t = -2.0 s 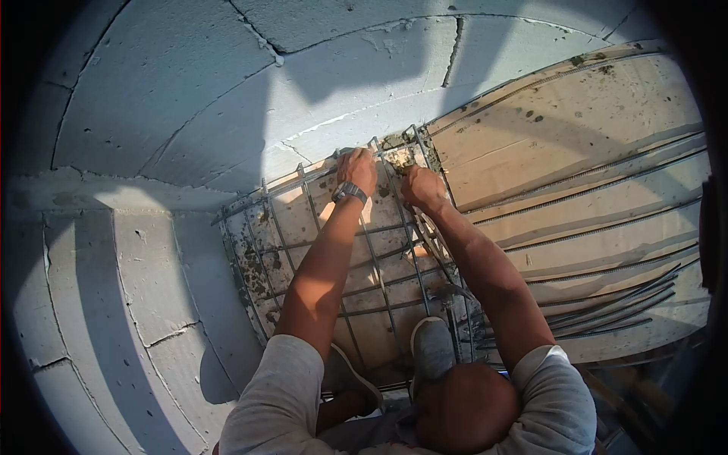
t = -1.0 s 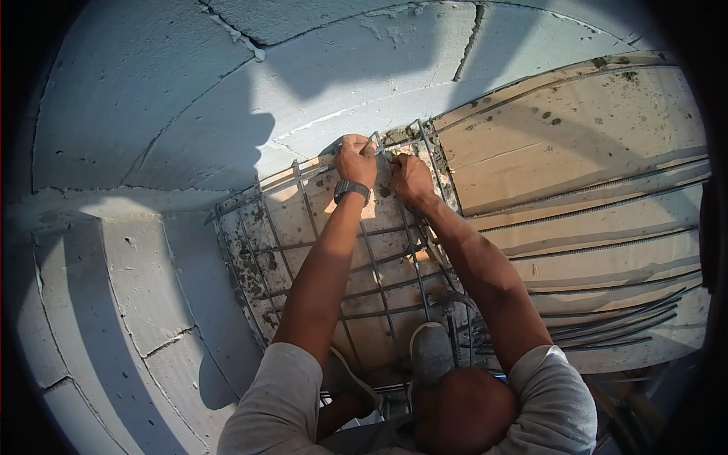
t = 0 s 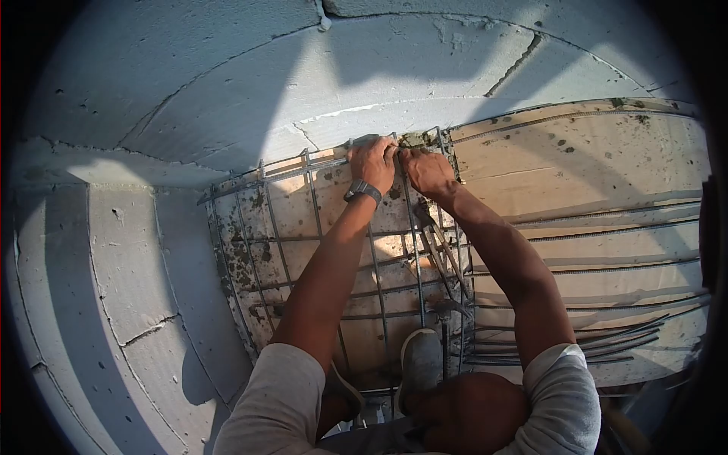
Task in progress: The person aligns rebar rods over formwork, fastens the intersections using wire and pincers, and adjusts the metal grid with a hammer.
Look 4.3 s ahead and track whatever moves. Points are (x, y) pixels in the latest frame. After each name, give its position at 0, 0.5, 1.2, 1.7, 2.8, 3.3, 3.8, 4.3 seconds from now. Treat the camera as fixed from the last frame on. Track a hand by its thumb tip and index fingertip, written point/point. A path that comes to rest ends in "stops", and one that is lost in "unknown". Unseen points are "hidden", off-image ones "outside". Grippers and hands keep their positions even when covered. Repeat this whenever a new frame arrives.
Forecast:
right hand: (405, 160)/(407, 159) (402, 158)/(407, 156) (392, 139)/(401, 157) (407, 168)/(409, 159) (406, 176)/(390, 135) (408, 152)/(384, 140) (410, 149)/(402, 147) (399, 161)/(390, 148)

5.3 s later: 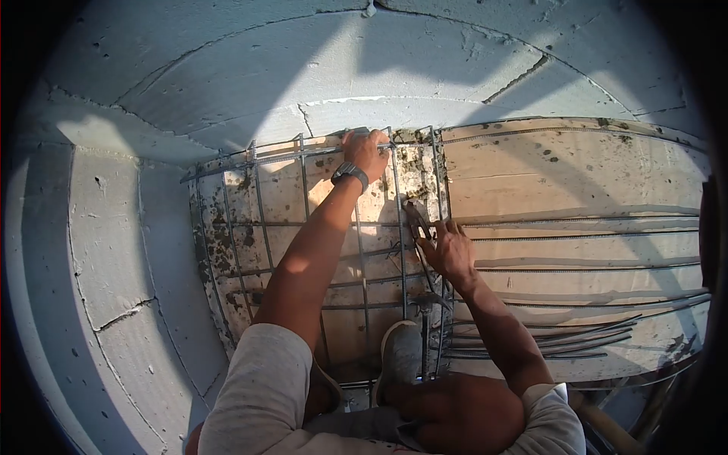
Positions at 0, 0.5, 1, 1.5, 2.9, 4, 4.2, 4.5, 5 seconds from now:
steel pincers: (421, 227) (423, 225) (418, 151) (404, 151) (396, 154) (377, 165) (401, 162) (402, 152) (379, 169)
thin tie wire: (389, 144) (391, 144) (391, 144) (388, 145) (387, 145) (373, 141) (380, 141) stops
left hand: (387, 152)/(386, 141) (390, 150)/(388, 142) (390, 149)/(390, 140) (381, 152)/(389, 141) (381, 150)/(391, 145) (367, 146)/(393, 141) stops
right hand: (420, 240)/(436, 225) (431, 241)/(439, 243) (438, 170)/(428, 156) (431, 168)/(438, 168) (412, 168)/(434, 181) (386, 177)/(392, 194) (427, 197)/(444, 184) (426, 169)/(449, 165) (400, 181)/(378, 201)

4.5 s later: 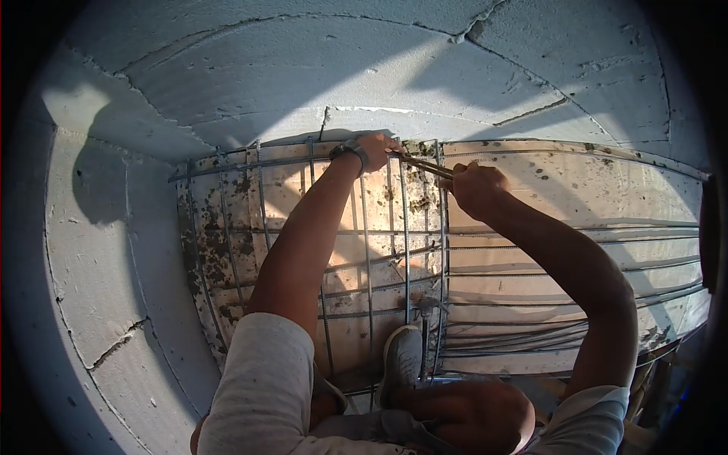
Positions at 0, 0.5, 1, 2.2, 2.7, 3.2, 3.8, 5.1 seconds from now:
steel pincers: (429, 167) (409, 185) (427, 180) (411, 184) (401, 179) (416, 201) (405, 208) (412, 197)
thin tie wire: (400, 154) (403, 155) (402, 155) (407, 154) (421, 154) (426, 160) hidden hidden
left hand: (377, 157)/(397, 149) (376, 156)/(401, 150) (381, 158)/(397, 150) (381, 157)/(396, 147) (385, 152)/(394, 147) (376, 181)/(378, 159) (373, 209)/(364, 189) (370, 208)/(359, 188)
right hand: (444, 184)/(463, 181) (419, 194)/(401, 213) (451, 212)/(462, 187) (409, 204)/(403, 214) (410, 185)/(393, 184) (439, 228)/(414, 216) (418, 249)/(403, 227) (428, 223)/(424, 224)

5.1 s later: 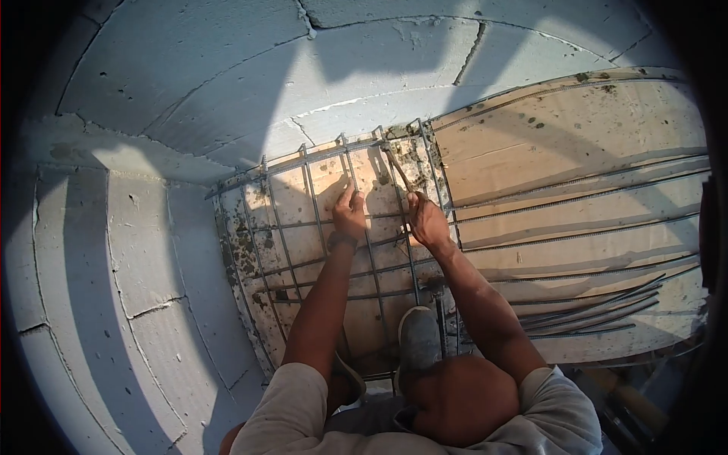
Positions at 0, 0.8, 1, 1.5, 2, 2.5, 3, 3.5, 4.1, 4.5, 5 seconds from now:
steel pincers: (400, 176) (424, 181) (424, 181) (436, 186) (410, 272) (407, 282) stops
short rebar rod: hidden hidden hidden hidden hidden hidden hidden hidden (595, 313) (588, 314) (631, 303)
long rebar rod: (580, 177) (580, 177) (580, 177) (580, 177) (580, 177) (599, 152) (576, 128) (560, 135) (525, 152) stops
left hand: (360, 194)/(350, 178) (290, 287)/(295, 273) (295, 269)/(294, 254) (299, 250)/(295, 239) (296, 209)/(291, 203) (297, 207)/(291, 201) (292, 208)/(285, 201) (291, 206)/(283, 200) (291, 206)/(283, 202) (290, 207)/(281, 202) (287, 211)/(279, 202)
right hand: (408, 197)/(412, 200) (429, 238)/(434, 215) (422, 234)/(435, 202) (452, 218)/(455, 216) (456, 292)/(457, 290) (481, 173)/(478, 184) (472, 141)/(468, 153) (472, 150)/(466, 158) (500, 244)/(499, 245) (586, 304)/(585, 317) (626, 298)/(620, 293)

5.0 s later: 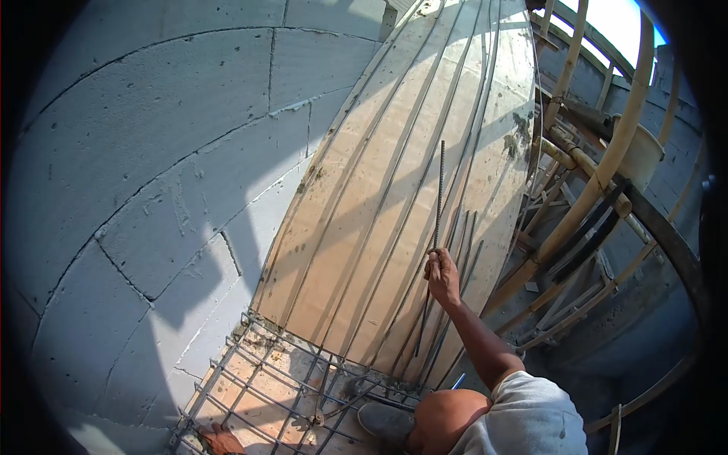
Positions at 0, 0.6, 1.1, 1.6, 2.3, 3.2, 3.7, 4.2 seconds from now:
short rebar rod: (436, 250) (322, 364) (258, 406) (229, 412) (228, 418) (226, 424) (224, 423) (231, 408)
left hand: (225, 432)/(215, 430) (224, 431)/(215, 431) (254, 415)/(250, 415) (227, 429)/(219, 434) (227, 432)/(218, 438) (227, 433)/(220, 438) (225, 432)/(217, 437) (227, 432)/(217, 433)
right hand: (432, 253)/(428, 257) (310, 368)/(302, 362) (261, 407)/(253, 404) (261, 368)/(256, 365) stops

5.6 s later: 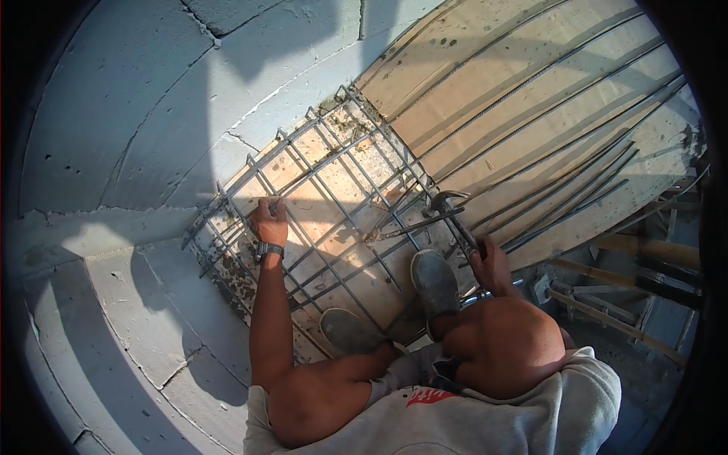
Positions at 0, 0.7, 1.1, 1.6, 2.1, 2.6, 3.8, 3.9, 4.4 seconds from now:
claw hammer: (456, 222) (441, 140) (400, 142) (423, 129) (429, 116) (400, 129) (362, 158) (378, 139) (406, 124)
short rebar rod: (296, 185) (285, 191) (278, 196) (266, 202) (271, 195) stops
right hand: (476, 252)/(480, 243) (449, 157)/(446, 148) (413, 159)/(409, 147) (430, 144)/(429, 133) (437, 138)/(435, 141) (406, 150)/(407, 156) (379, 171)/(377, 157) (386, 164)/(385, 150) (406, 153)/(405, 154)

